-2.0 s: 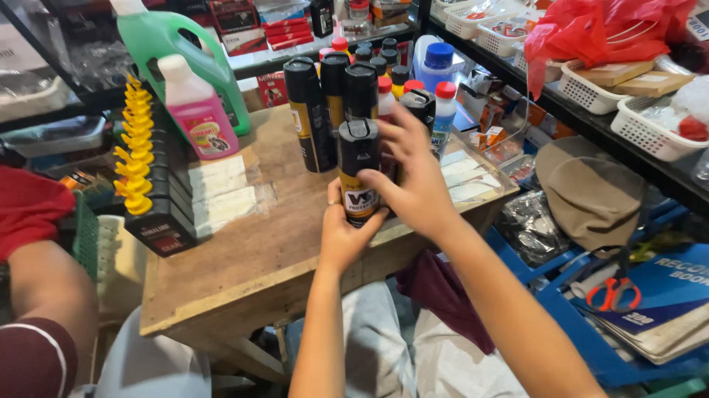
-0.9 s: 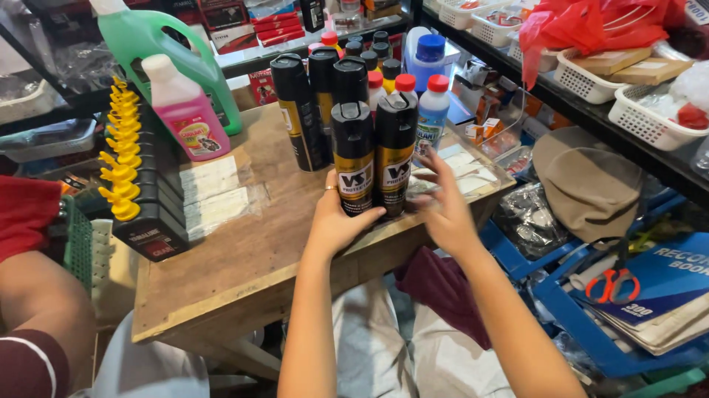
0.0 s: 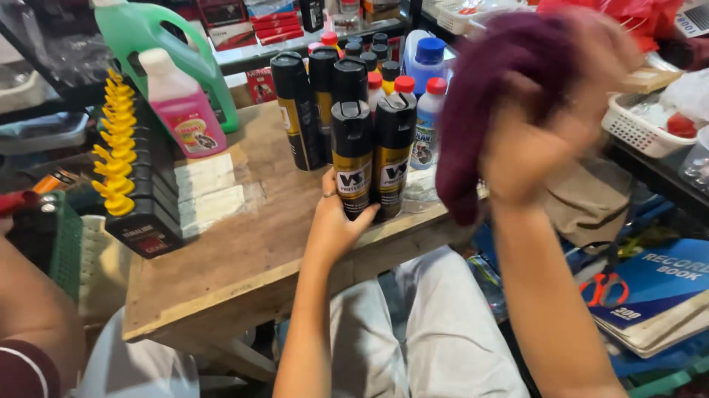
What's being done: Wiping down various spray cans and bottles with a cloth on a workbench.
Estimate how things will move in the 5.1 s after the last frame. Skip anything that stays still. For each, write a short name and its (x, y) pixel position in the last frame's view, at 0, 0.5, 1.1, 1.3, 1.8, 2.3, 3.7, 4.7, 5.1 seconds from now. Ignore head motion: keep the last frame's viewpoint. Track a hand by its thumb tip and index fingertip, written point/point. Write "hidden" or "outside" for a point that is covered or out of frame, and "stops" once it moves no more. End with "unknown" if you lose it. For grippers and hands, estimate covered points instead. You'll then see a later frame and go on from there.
black and gold spray can: (352, 161) (351, 166) (346, 186) (345, 195) (330, 154) (321, 150) (302, 138) (175, 107) (167, 106)
black and gold spray can: (393, 157) (393, 157) (393, 157) (393, 157) (393, 157) (390, 155) (387, 154) (378, 149) (374, 149)
maroon cloth: (493, 94) (392, 151) (365, 166) (363, 170) (480, 95) (408, 215) (406, 216) (385, 209) (381, 212)
left hand: (374, 208)/(339, 167) (374, 209)/(343, 166) (372, 207)/(340, 166) (374, 213)/(345, 172) (356, 198)/(306, 162) (349, 190)/(307, 167) (330, 178)/(291, 159) (216, 149)/(164, 139) (208, 148)/(167, 144)
right hand: (510, 66)/(563, 20) (360, 79)/(384, 101) (306, 147)/(317, 106) (307, 127)/(326, 109) (565, 60)/(532, 35) (405, 181)/(417, 165) (408, 180)/(418, 173) stops

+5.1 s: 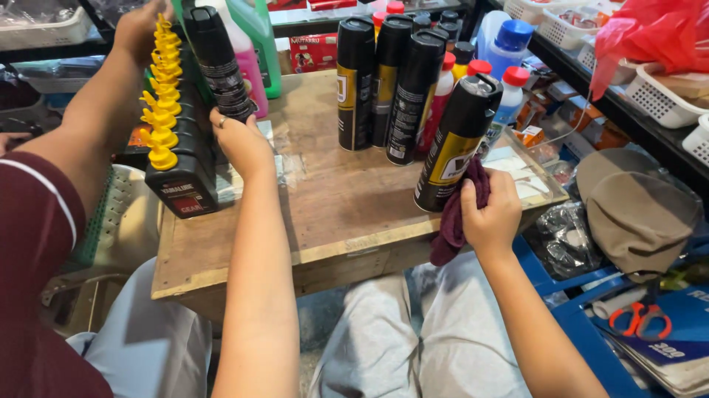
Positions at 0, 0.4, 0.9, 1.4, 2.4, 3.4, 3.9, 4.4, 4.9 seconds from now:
black and gold spray can: (455, 145) (455, 146) (454, 147) (462, 147) hidden hidden (449, 141) (476, 121) (434, 153)
maroon cloth: (455, 216) (456, 216) (456, 217) (460, 219) (469, 174) (437, 191) (447, 205) (500, 248) (477, 216)
left hand: (252, 117)/(213, 107) (248, 118)/(214, 116) (260, 134)/(217, 125) (428, 165)/(420, 135) (464, 198)/(448, 167) (394, 200)/(412, 222) (506, 184)/(454, 97) (493, 151)/(456, 94) (475, 167)/(431, 110)
right hand: (465, 180)/(476, 174) (465, 180)/(476, 175) (465, 181)/(476, 176) (467, 183)/(478, 177) (447, 92)/(474, 100) (438, 227)/(465, 181) (438, 233)/(461, 184) (460, 142)/(494, 74) (408, 231)/(416, 186)

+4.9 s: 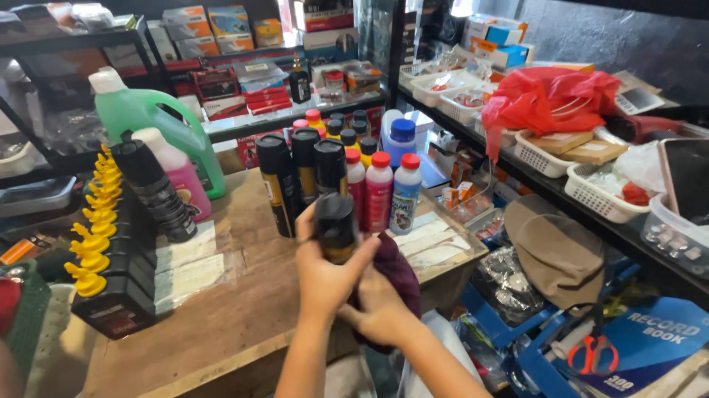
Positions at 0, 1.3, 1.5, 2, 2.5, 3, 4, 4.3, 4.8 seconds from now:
black and gold spray can: (337, 238) (321, 244) (340, 233) (398, 230) (364, 222) (267, 237) (219, 222) (180, 209) (171, 200)
maroon cloth: (393, 282) (390, 296) (389, 302) (393, 321) (398, 295) (392, 300) (389, 301) stops
left hand: (372, 245)/(326, 203) (333, 249)/(303, 221) (386, 232)/(323, 210) (431, 246)/(400, 208) (390, 227)/(359, 208) (297, 243)/(249, 214) (252, 249)/(205, 231) (217, 241)/(164, 226) (210, 232)/(154, 222)
right hand: (334, 307)/(337, 263) (421, 225)/(377, 227) (420, 228)/(384, 230) (410, 230)/(398, 236) (370, 243)/(362, 248) (356, 260)/(344, 265) stops

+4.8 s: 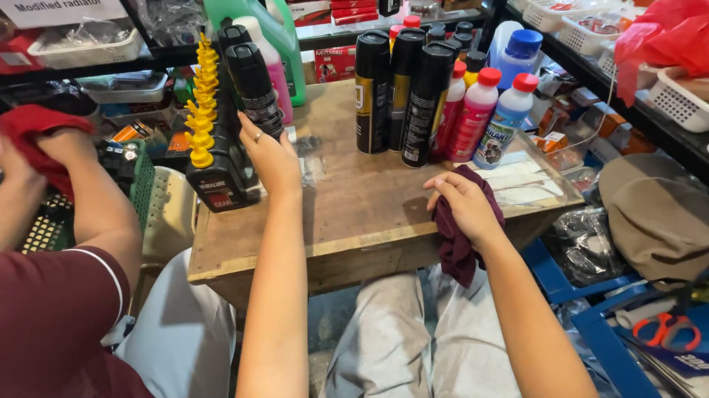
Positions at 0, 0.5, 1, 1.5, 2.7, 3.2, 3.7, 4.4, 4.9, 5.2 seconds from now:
left hand: (288, 134)/(240, 113) (284, 139)/(241, 121) (286, 150)/(246, 136) (281, 149)/(243, 138) (282, 147)/(241, 138) (280, 147)/(241, 139) (287, 159)/(243, 142) (317, 175)/(276, 136) (315, 173)/(270, 131) (307, 173)/(264, 133)

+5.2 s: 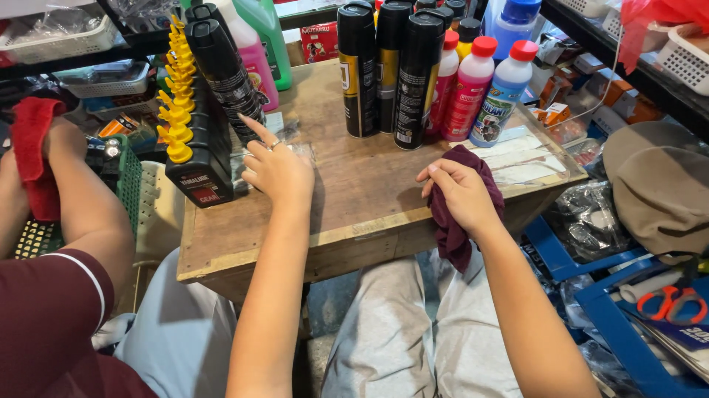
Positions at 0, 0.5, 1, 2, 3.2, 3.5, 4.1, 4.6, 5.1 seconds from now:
left hand: (295, 159)/(245, 119) (298, 157)/(253, 140) (301, 154)/(266, 117) (302, 156)/(285, 139) (325, 155)/(336, 117) (325, 159)/(337, 120) (329, 158)/(338, 153) (336, 153)/(343, 123) (353, 148)/(341, 121)

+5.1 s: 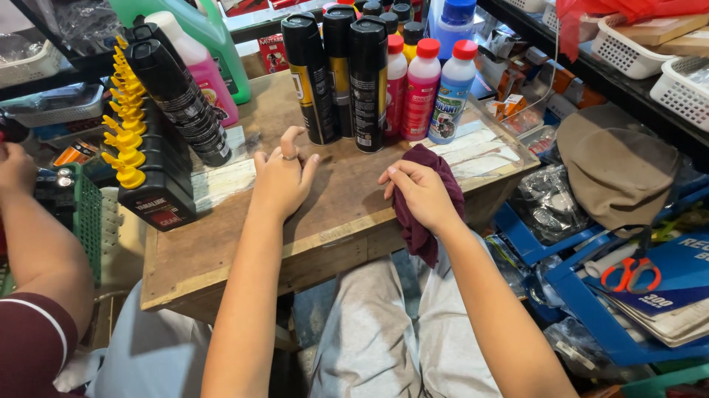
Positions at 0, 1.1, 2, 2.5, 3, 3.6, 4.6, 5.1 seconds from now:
left hand: (315, 158)/(300, 132) (313, 156)/(288, 126) (317, 163)/(302, 132) (316, 168)/(309, 164) (312, 169)/(305, 163) (313, 168)/(307, 150) (320, 174)/(321, 155) (319, 169)/(312, 138)

